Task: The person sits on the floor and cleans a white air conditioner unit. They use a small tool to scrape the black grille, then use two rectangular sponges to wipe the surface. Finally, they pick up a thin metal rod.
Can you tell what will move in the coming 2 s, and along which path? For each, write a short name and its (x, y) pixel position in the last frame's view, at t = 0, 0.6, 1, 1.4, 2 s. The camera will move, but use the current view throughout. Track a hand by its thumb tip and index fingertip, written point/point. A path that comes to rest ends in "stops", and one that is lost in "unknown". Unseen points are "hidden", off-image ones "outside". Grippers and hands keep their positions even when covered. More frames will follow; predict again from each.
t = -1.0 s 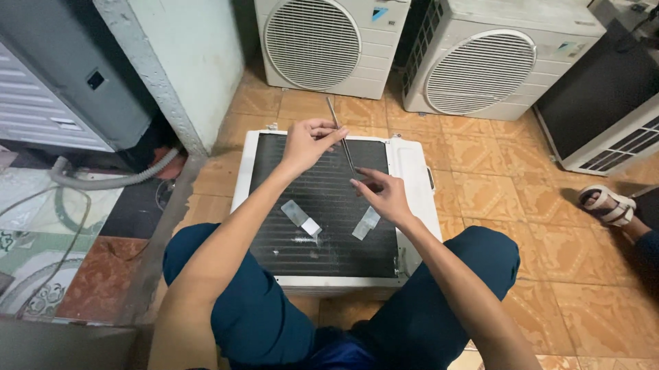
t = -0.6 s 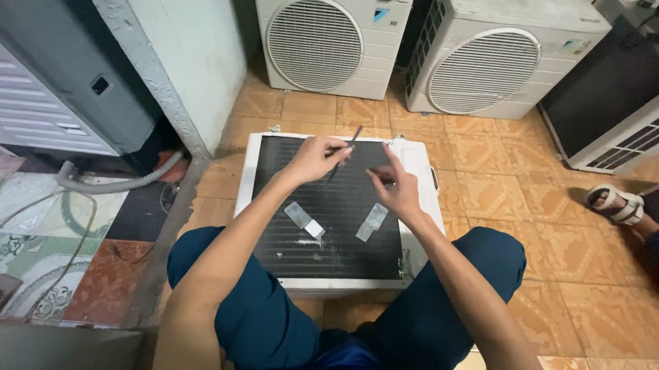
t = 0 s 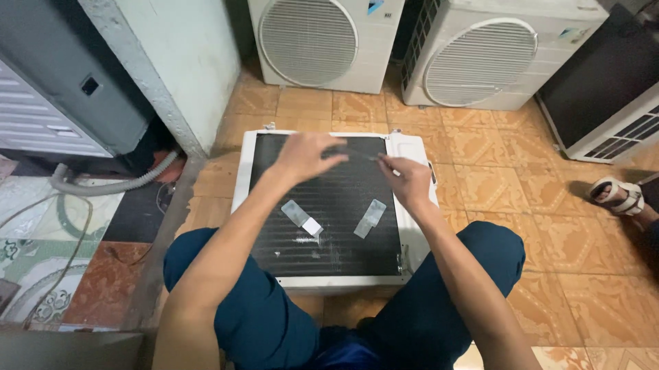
thin metal tweezers: (369, 157) (365, 146) (351, 158) stops
left hand: (343, 158)/(343, 145) (361, 153)/(357, 135) (353, 136)/(350, 129) (348, 134)/(349, 127) (344, 133)/(348, 127)
right hand: (380, 163)/(378, 159) (371, 168)/(368, 174) (355, 184)/(365, 195) (354, 183)/(360, 197) (357, 179)/(352, 198)

